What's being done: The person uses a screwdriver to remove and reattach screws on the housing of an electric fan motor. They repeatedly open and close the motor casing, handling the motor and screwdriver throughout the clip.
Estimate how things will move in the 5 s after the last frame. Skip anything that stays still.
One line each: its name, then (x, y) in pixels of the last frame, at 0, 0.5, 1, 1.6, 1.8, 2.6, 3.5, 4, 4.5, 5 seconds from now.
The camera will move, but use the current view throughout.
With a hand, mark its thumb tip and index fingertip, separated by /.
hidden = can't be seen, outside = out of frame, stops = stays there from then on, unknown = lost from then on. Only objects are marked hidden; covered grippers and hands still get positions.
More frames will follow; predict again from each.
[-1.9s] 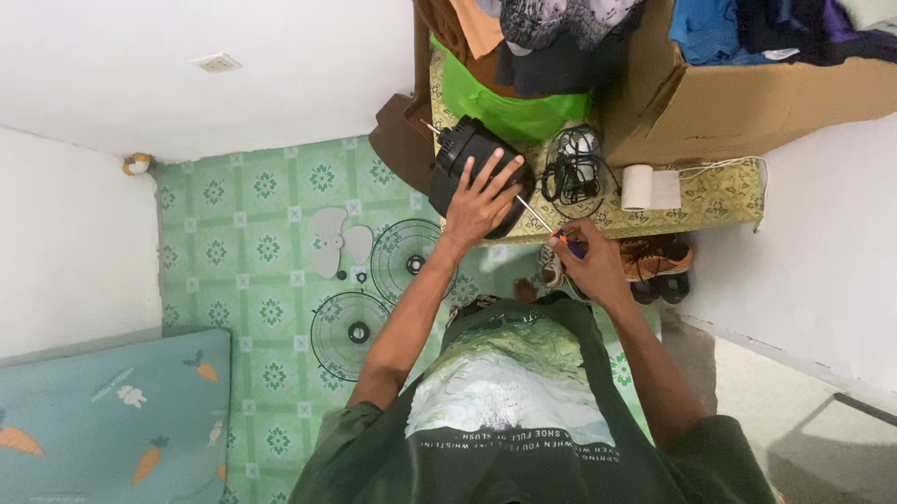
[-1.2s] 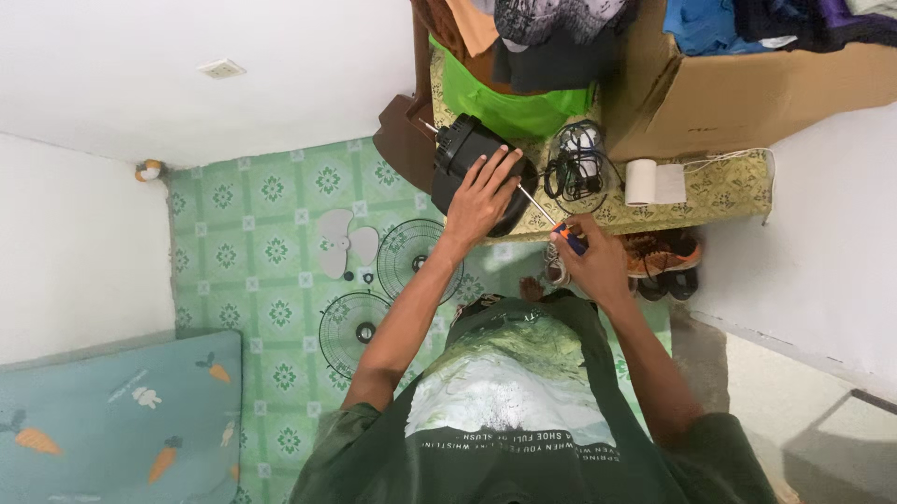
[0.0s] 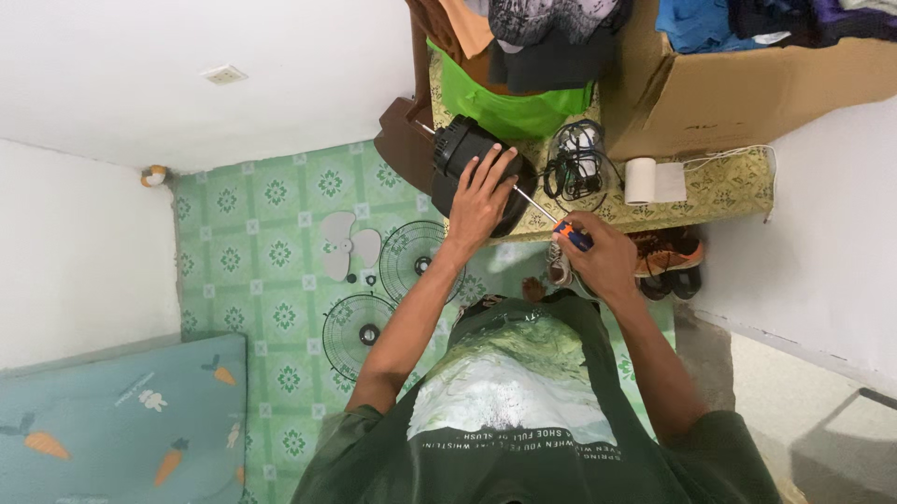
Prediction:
left hand: (507, 193)/(512, 181) (506, 193)/(505, 182) (501, 195)/(501, 179) (500, 215)/(492, 206) (495, 213)/(508, 204) (503, 201)/(511, 197) (482, 181)/(484, 185) (482, 185)/(486, 186) (481, 186)/(481, 184) (464, 179)/(464, 181)

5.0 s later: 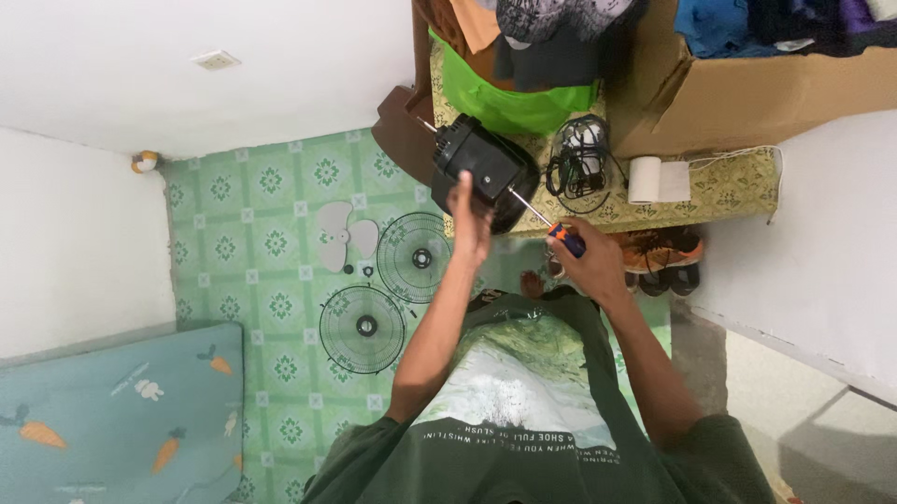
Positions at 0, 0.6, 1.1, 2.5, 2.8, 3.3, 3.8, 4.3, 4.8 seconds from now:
left hand: (466, 180)/(466, 180) (446, 156)/(463, 157) (446, 156)/(468, 158) (447, 156)/(458, 158) stops
right hand: (553, 243)/(566, 223) (549, 241)/(565, 223) (556, 235)/(563, 226) (559, 240)/(550, 236) (553, 242)/(563, 225) (562, 236)/(543, 242) (561, 241)/(550, 243) (555, 240)/(569, 220) (563, 239)/(569, 219)

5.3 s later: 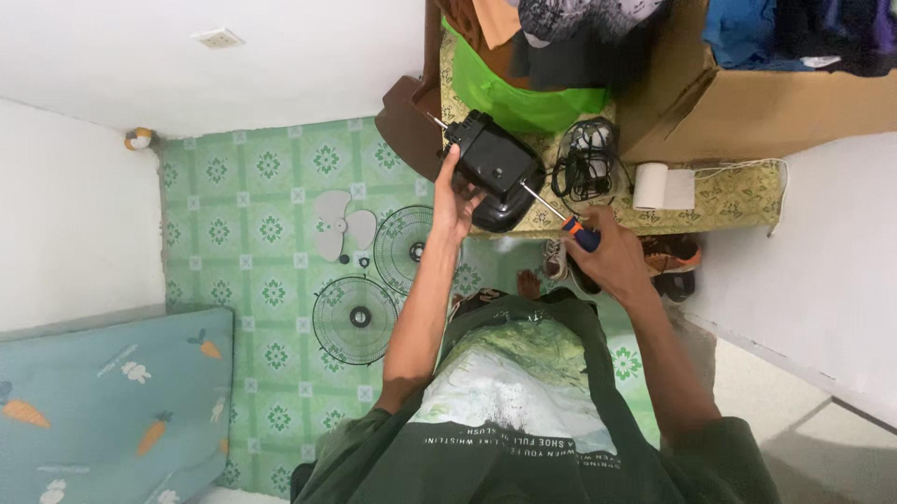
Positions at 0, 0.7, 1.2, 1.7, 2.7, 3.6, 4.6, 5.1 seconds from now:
left hand: (453, 152)/(468, 155) (454, 153)/(467, 153) (454, 154)/(468, 155) (456, 155)/(469, 157) (460, 154)/(474, 158) (458, 154)/(473, 159) (492, 186)/(507, 186) (495, 185)/(521, 176)
right hand: (566, 238)/(586, 211) (574, 223)/(575, 227) (573, 225)/(575, 231) (576, 227)/(576, 219) (576, 221)/(567, 227) (572, 234)/(562, 240) (556, 243)/(557, 223) (554, 240)/(557, 218)

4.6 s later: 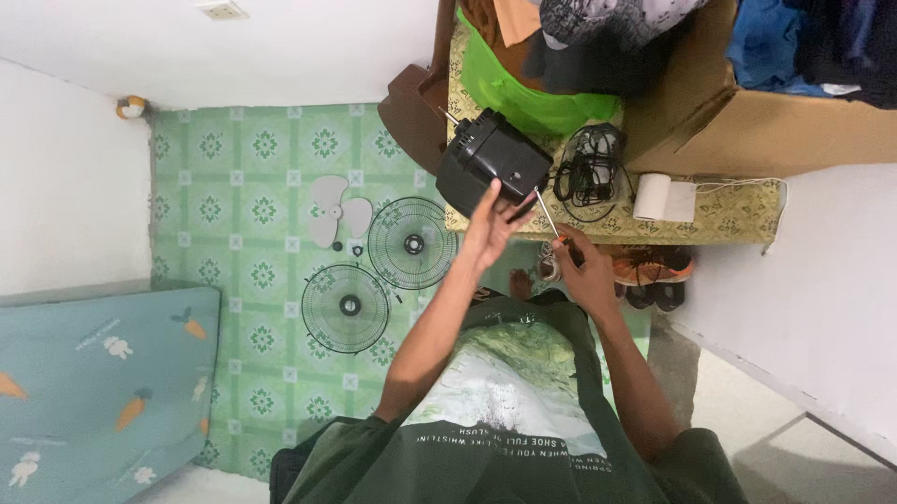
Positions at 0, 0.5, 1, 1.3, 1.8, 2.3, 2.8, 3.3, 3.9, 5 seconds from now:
screwdriver with blue and orange handle: (558, 235) (559, 232) (560, 234) (572, 238) (553, 216) (551, 215) (548, 213) (548, 213) hidden hidden
left hand: (497, 182)/(511, 182) (499, 181)/(526, 174) (498, 181)/(522, 179) (501, 181)/(525, 177) (501, 178)/(519, 173) (501, 174)/(518, 172) (506, 178)/(521, 176) (504, 177)/(521, 174) (505, 173)/(523, 172) (481, 154)/(464, 163)
right hand: (557, 245)/(560, 224) (556, 241)/(561, 220) (557, 249)/(563, 226) (569, 252)/(577, 231) (547, 218)/(562, 197) (548, 197)/(557, 187) (544, 191)/(557, 160) (539, 188)/(556, 158) (541, 186)/(545, 178) (508, 193)/(561, 142)

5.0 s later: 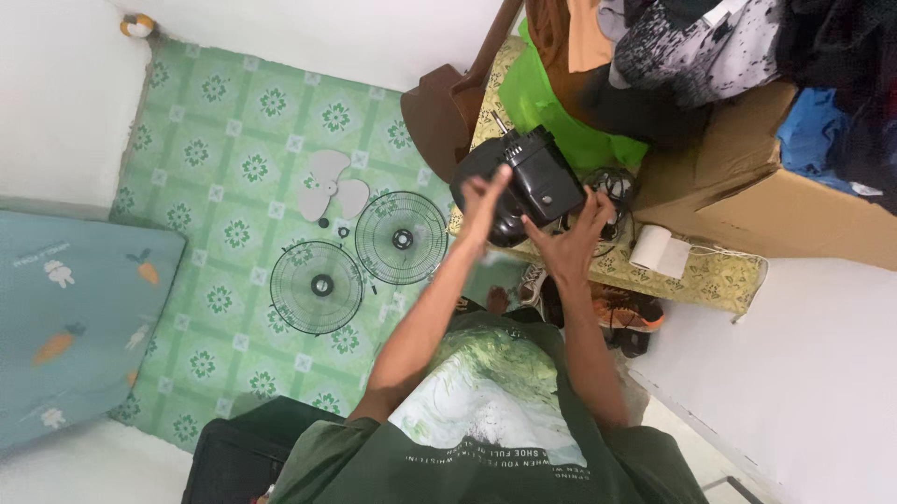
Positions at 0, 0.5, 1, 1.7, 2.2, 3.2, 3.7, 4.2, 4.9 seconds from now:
left hand: (509, 179)/(484, 182) (523, 166)/(507, 144) (515, 168)/(493, 151) (512, 182)/(495, 153) (499, 195)/(498, 158) (516, 179)/(504, 165) (514, 176)/(498, 170) (516, 129)/(524, 137) (502, 134)/(510, 140)
right hand: (524, 221)/(587, 186) (523, 222)/(582, 189) (524, 223)/(581, 186) (525, 226)/(584, 186) (524, 226)/(585, 188) (607, 193)/(583, 177) (535, 222)/(580, 186) (517, 211)/(577, 189) (518, 209)/(577, 185)

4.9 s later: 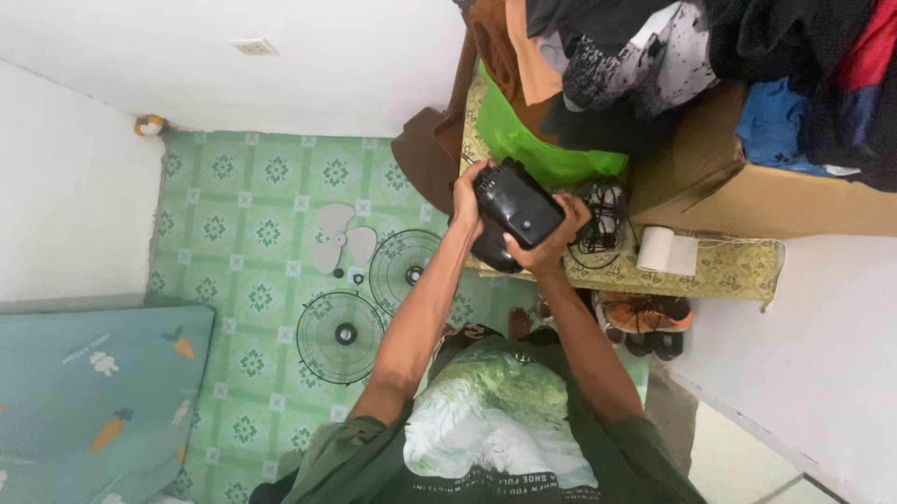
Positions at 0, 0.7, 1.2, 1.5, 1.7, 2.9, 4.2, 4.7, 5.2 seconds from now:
left hand: (481, 164)/(490, 168) (477, 160)/(499, 162) (480, 167)/(499, 166) (476, 168)/(496, 170) (476, 166)/(498, 165) (478, 173)/(502, 171) (501, 214)/(488, 187) (496, 210)/(484, 187) (492, 224)/(480, 188)
right hand: (508, 233)/(560, 201) (599, 217)/(585, 199) (576, 196)/(555, 190) (578, 195)/(553, 193) (580, 193)/(555, 190) (584, 204)/(555, 195) (509, 230)/(575, 207) (506, 224)/(571, 199) (504, 235)/(573, 202)

